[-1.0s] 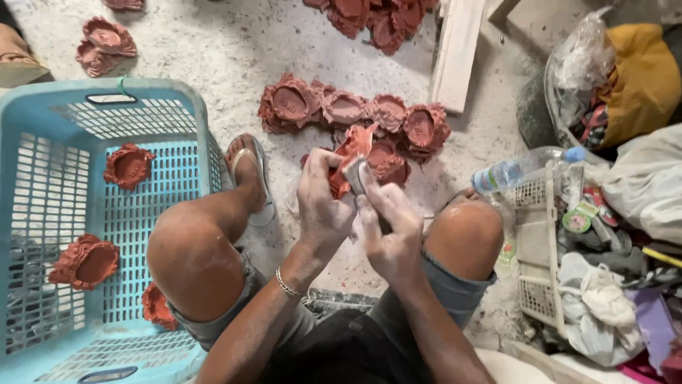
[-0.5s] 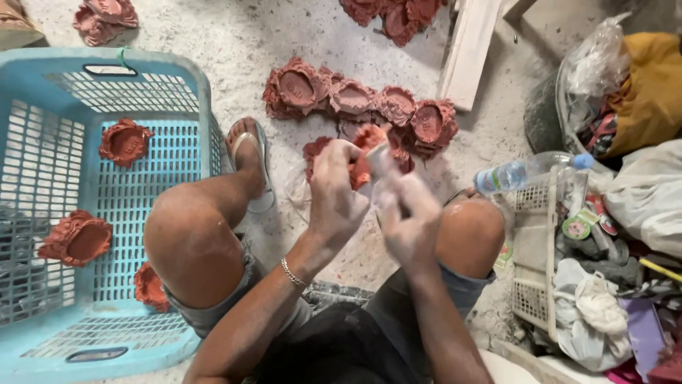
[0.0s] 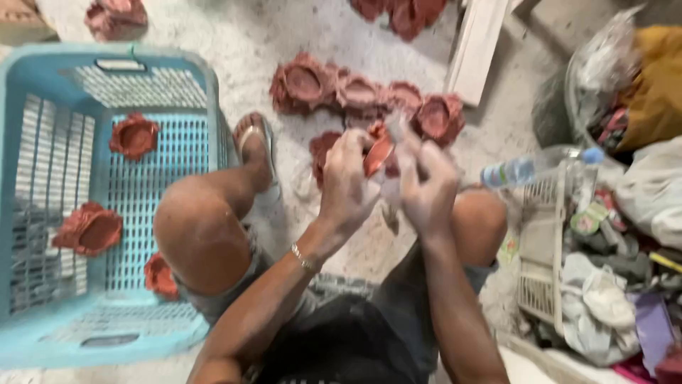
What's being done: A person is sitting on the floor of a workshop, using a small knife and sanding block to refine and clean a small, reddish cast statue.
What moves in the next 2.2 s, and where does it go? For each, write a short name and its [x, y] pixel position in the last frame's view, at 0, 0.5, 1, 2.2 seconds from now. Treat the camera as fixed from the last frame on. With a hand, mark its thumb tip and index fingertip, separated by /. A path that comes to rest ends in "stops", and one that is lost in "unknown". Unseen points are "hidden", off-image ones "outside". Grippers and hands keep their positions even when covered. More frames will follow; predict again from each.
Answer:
small reddish cast statue: [376, 151] [372, 146] [394, 144] [408, 154]
gray sanding block: [405, 144] [401, 141] [474, 129] [442, 169]
left hand: [377, 165]/[370, 152] [370, 155]/[367, 148] [392, 158]/[378, 147] [411, 177]/[399, 156]
right hand: [399, 168]/[398, 165] [396, 148]/[394, 126] [467, 124]/[469, 94] [452, 141]/[453, 136]

